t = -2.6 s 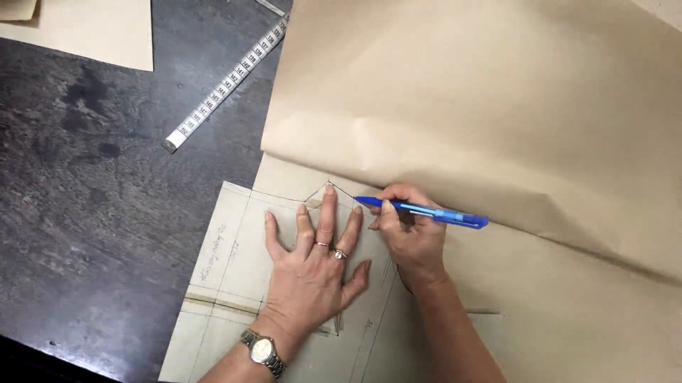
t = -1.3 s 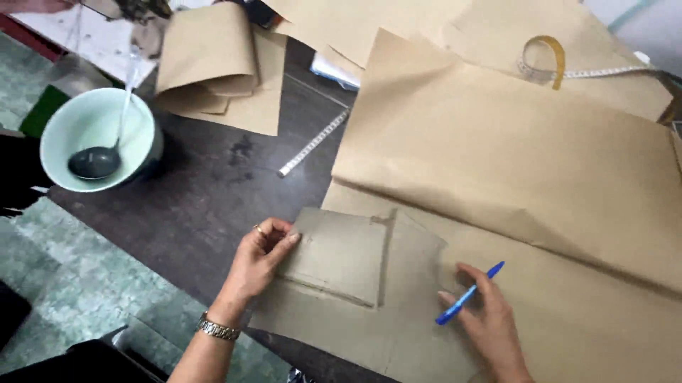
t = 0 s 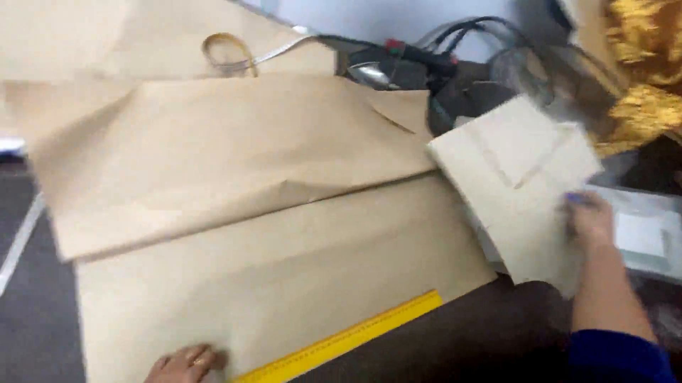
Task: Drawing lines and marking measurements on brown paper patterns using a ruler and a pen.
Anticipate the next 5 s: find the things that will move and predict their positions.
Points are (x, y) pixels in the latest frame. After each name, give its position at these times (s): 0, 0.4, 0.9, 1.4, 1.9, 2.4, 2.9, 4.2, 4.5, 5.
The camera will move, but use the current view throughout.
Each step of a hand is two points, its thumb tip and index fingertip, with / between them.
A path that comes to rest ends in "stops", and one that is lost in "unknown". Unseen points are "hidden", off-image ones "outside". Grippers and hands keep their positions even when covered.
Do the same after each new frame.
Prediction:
blue ballpoint pen: (575, 199) (409, 233) (292, 352) outside outside outside outside outside outside outside
yellow ruler: (330, 347) (355, 351) (263, 362) outside outside outside outside outside outside outside
grey-beige paper pattern template: (522, 191) (435, 249) stops
left hand: (212, 376)/(220, 356) outside outside outside/(81, 382) (123, 361)/(92, 358) (127, 364)/(94, 357) (136, 355)/(106, 349) (139, 348)/(109, 345) (140, 346)/(107, 346) (161, 354)/(142, 345)
right hand: (567, 195)/(570, 194) (403, 237)/(396, 225) (278, 377)/(266, 348) outside/(221, 382) outside outside (220, 371)/(223, 364) (218, 370)/(219, 364) (217, 369)/(218, 364) outside

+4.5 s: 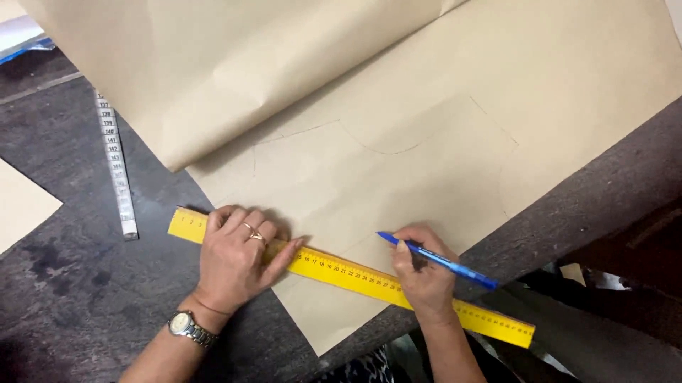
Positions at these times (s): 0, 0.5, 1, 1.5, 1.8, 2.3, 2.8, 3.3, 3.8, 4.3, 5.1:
blue ballpoint pen: (437, 260) (389, 313) (384, 296) (390, 292) (391, 290) (394, 299) (408, 303) (408, 302) (408, 302) (409, 301) (414, 296)
yellow ruler: (350, 277) (372, 288) (369, 263) (365, 256) (364, 254) (374, 261) (369, 249) (370, 248) (370, 249) (384, 260) (373, 253)
left hand: (305, 237)/(273, 243) (335, 240)/(308, 235) (276, 213)/(260, 171) (274, 209)/(264, 168) (274, 208)/(264, 169) (274, 208)/(266, 170) (277, 199)/(265, 170) stops
right hand: (397, 243)/(393, 238) (354, 312)/(367, 279) (362, 273)/(368, 253) (360, 272)/(375, 257) (364, 271)/(376, 256) (368, 277)/(380, 262) (382, 276)/(395, 266) (381, 275)/(396, 265) (382, 274)/(395, 266) (384, 277)/(395, 271) (381, 284)/(401, 270)

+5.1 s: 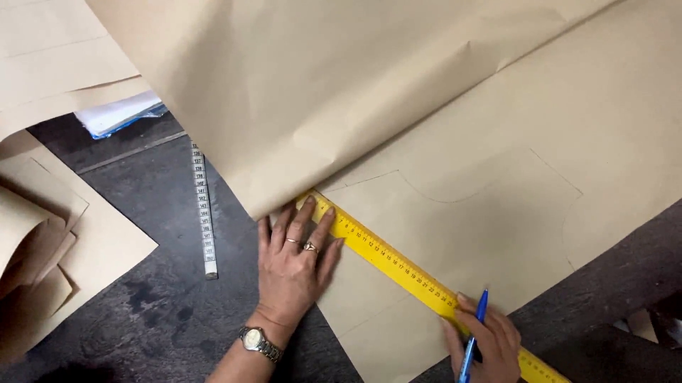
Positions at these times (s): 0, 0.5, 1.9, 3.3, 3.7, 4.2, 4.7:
blue ballpoint pen: (474, 340) (471, 347) (446, 270) (467, 342) stops
left hand: (342, 241)/(332, 211) (360, 241)/(333, 209) (385, 267)/(324, 204) (328, 266)/(320, 230) (329, 265)/(328, 240) stops
right hand: (438, 324)/(459, 312) (445, 316)/(455, 313) (407, 261)/(404, 250) (437, 315)/(453, 305) stops

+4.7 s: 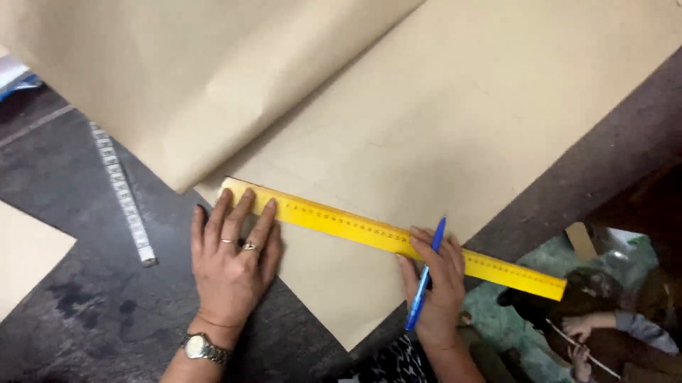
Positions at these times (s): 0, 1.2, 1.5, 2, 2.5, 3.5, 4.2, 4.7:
blue ballpoint pen: (426, 273) (428, 270) (427, 271) (427, 272) (428, 271) (455, 266) (449, 250) (449, 246)
yellow ruler: (390, 238) (400, 239) (398, 240) (390, 237) (387, 235) (359, 220) stops
left hand: (280, 228)/(272, 199) (281, 226)/(274, 197) (280, 226)/(274, 199) (282, 227)/(274, 200) (324, 290)/(330, 216) (293, 297)/(328, 211) stops
right hand: (401, 256)/(409, 244) (402, 254)/(412, 241) (403, 254)/(412, 242) (400, 256)/(411, 244) (399, 254)/(412, 243) (438, 247)/(434, 222) (430, 239)/(416, 227) (429, 236)/(416, 230)

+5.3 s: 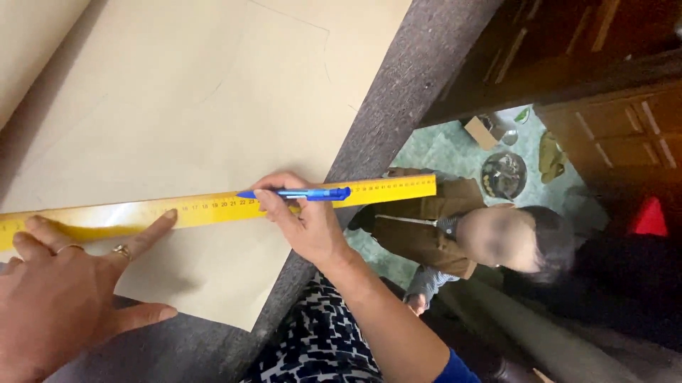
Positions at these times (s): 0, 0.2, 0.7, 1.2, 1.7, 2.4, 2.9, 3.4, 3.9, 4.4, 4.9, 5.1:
blue ballpoint pen: (294, 195) (295, 193) (299, 185) (288, 175) (128, 189) (238, 231) (248, 249) (247, 252) (245, 255) (265, 233) (270, 233) (264, 236)
yellow ruler: (217, 207) (223, 207) (241, 207) (245, 208) (244, 216) (238, 214) (249, 236) (252, 233) (246, 239) (242, 222) (245, 223) (239, 224)
left hand: (174, 317)/(166, 214) (176, 316)/(169, 213) (183, 315)/(176, 215) (181, 313)/(174, 217) (176, 328)/(156, 239) (183, 307)/(172, 218) (159, 258)/(110, 203) (131, 287)/(84, 254) (127, 286)/(81, 249) (122, 280)/(77, 246) (124, 278)/(79, 243) (129, 279)/(77, 243)
right hand: (262, 195)/(257, 194) (263, 194)/(259, 191) (265, 189)/(263, 189) (252, 183)/(254, 186) (77, 201)/(82, 200) (207, 232)/(196, 209) (216, 246)/(214, 226) (213, 255)/(211, 231) (214, 255)/(210, 235) (232, 239)/(232, 214) (235, 241)/(241, 212) (232, 238)/(234, 218)

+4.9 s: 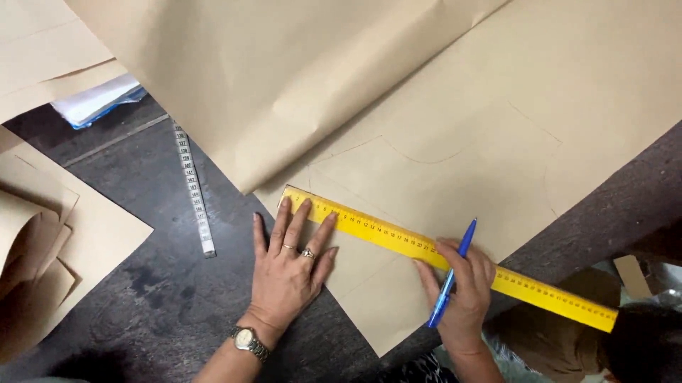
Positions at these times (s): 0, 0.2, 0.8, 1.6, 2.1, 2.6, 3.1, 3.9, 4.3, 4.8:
blue ballpoint pen: (453, 273) (452, 274) (457, 272) (457, 274) (456, 274) (457, 273) (456, 273) (460, 271) (406, 219) (348, 201)
left hand: (337, 250)/(334, 214) (338, 253)/(334, 214) (338, 247)/(336, 213) (338, 249)/(336, 212) (335, 248)/(334, 212) (337, 247)/(335, 212) (337, 248)/(335, 211) (367, 290)/(378, 227) (364, 301)/(365, 233) (363, 301)/(348, 239)
right hand: (415, 264)/(438, 245) (419, 261)/(437, 248) (419, 258)/(442, 244) (421, 261)/(440, 247) (421, 261)/(438, 247) (422, 260)/(439, 247) (419, 262)/(439, 246) (427, 256)/(444, 243) (379, 208)/(367, 198) (322, 196)/(315, 189)

